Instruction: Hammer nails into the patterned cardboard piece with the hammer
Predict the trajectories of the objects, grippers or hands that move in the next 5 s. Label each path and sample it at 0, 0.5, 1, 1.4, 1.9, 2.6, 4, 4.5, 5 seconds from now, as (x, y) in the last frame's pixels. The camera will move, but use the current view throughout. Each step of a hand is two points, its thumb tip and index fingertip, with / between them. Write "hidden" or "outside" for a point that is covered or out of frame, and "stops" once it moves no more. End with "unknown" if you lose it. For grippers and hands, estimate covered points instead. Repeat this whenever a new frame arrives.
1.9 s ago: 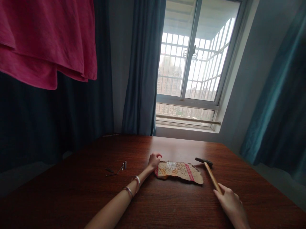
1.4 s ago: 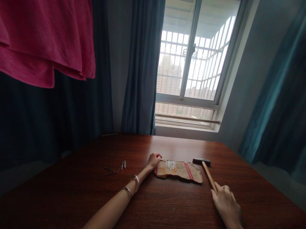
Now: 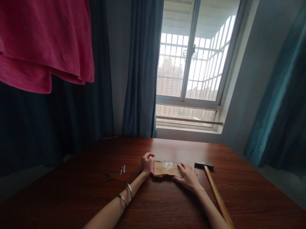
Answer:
silver nail: (124, 169) (124, 169) (124, 169) (122, 170) (141, 163) (171, 167) (168, 164) stops
left hand: (151, 158)/(155, 157) (141, 157)/(144, 159) (112, 177)/(112, 180) (121, 172)/(119, 174) (142, 164)/(141, 166) (172, 168)/(172, 170) (168, 175)/(167, 156) (169, 175)/(168, 158) (166, 166)/(167, 156)
right hand: (175, 178)/(177, 165) (175, 178)/(179, 163) (182, 167)/(181, 162) (184, 169)/(180, 164) (181, 166)/(178, 165) (173, 167)/(170, 166) (169, 159)/(166, 159) (167, 162)/(165, 162) (168, 162)/(165, 163)

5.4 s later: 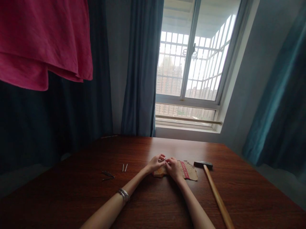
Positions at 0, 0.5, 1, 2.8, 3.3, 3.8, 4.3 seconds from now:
wooden-handled hammer: (214, 189) (214, 189) (214, 189) hidden (177, 171) stops
right hand: (167, 162)/(165, 163) (167, 163)/(165, 165) (195, 160)/(197, 154) unknown

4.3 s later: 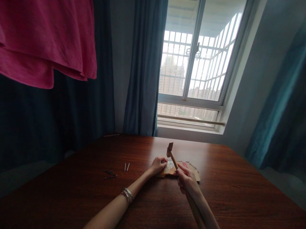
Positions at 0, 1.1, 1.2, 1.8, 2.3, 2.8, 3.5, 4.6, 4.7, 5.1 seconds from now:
wooden-handled hammer: (179, 172) (179, 173) (179, 172) (179, 172) (178, 173) (180, 172) (179, 173) (196, 173) (201, 174) (209, 179)
left hand: (167, 163)/(167, 163) (168, 161)/(167, 166) (168, 161)/(168, 166) (168, 161)/(168, 166) (168, 162)/(168, 165) (168, 161)/(168, 163) (168, 161)/(168, 166) (159, 160)/(165, 156) (158, 160)/(163, 156) (158, 160)/(162, 159)
right hand: (178, 169)/(175, 163) (177, 169)/(175, 163) (177, 169)/(175, 163) (177, 168)/(175, 162) (177, 169)/(175, 163) (177, 170)/(177, 163) (176, 171)/(175, 164) (191, 169)/(193, 162) (197, 170)/(199, 163) (208, 176)/(207, 168)

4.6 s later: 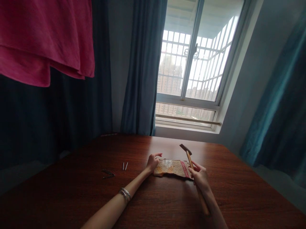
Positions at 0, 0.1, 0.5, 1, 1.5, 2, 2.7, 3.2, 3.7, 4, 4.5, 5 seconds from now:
wooden-handled hammer: (193, 171) (198, 172) (206, 176) (204, 177) (206, 177) (207, 177) (210, 184) stops
silver nail: (126, 166) (126, 166) (126, 166) (126, 166) (126, 166) (126, 166) (126, 165) (126, 165) (131, 161) (157, 156) (176, 167) (176, 166)
left hand: (157, 159)/(163, 155) (156, 159)/(161, 155) (157, 159)/(161, 158) (157, 159)/(160, 157) (157, 159)/(160, 157) (157, 159)/(160, 157) (150, 149)/(149, 152) (137, 163)/(133, 161) (140, 159)/(137, 156) (158, 156)/(158, 157) (176, 167)/(176, 168) (172, 156)/(172, 158)
right hand: (189, 167)/(191, 160) (195, 168)/(196, 161) (204, 174)/(203, 166) (203, 175)/(202, 170) (206, 178)/(203, 166) (204, 174)/(203, 162) (175, 175)/(174, 166) (175, 176)/(174, 166) (175, 175)/(174, 166) (176, 175)/(175, 165) (177, 168)/(174, 166) (178, 165)/(176, 163)

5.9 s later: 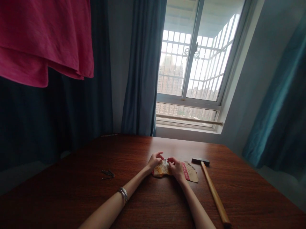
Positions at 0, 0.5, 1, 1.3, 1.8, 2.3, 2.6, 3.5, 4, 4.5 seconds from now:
wooden-handled hammer: (211, 185) (211, 185) (211, 185) (211, 185) (211, 185) (211, 185) (209, 181) (209, 178) (195, 167) (180, 169)
left hand: (160, 161)/(164, 153) (160, 161)/(164, 154) (167, 163)/(167, 159) (168, 162)/(167, 159) (169, 162)/(168, 161) (169, 163)/(168, 162) stops
right hand: (170, 161)/(167, 160) (170, 162)/(167, 160) (169, 162)/(167, 163) (169, 163)/(168, 164) (170, 163)/(167, 164) (177, 166)/(175, 162) (201, 173)/(204, 165) (211, 185)/(211, 192) (198, 176)/(197, 170) (185, 181)/(183, 174)

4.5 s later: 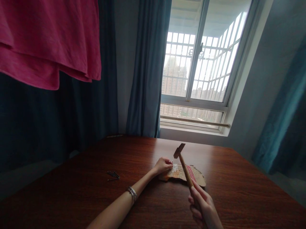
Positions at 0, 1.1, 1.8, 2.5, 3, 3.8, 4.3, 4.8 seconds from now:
wooden-handled hammer: (186, 173) (180, 175) (183, 176) (180, 175) (180, 176) (179, 176) (179, 174) hidden
left hand: (173, 166)/(172, 166) (172, 166)/(172, 167) (171, 166)/(172, 167) (172, 166)/(172, 167) (172, 166)/(172, 167) (172, 165)/(171, 167) (172, 165)/(172, 167) (167, 162)/(171, 161)
right hand: (192, 187)/(189, 179) (185, 186)/(183, 179) (188, 187)/(186, 179) (185, 187)/(183, 180) stops

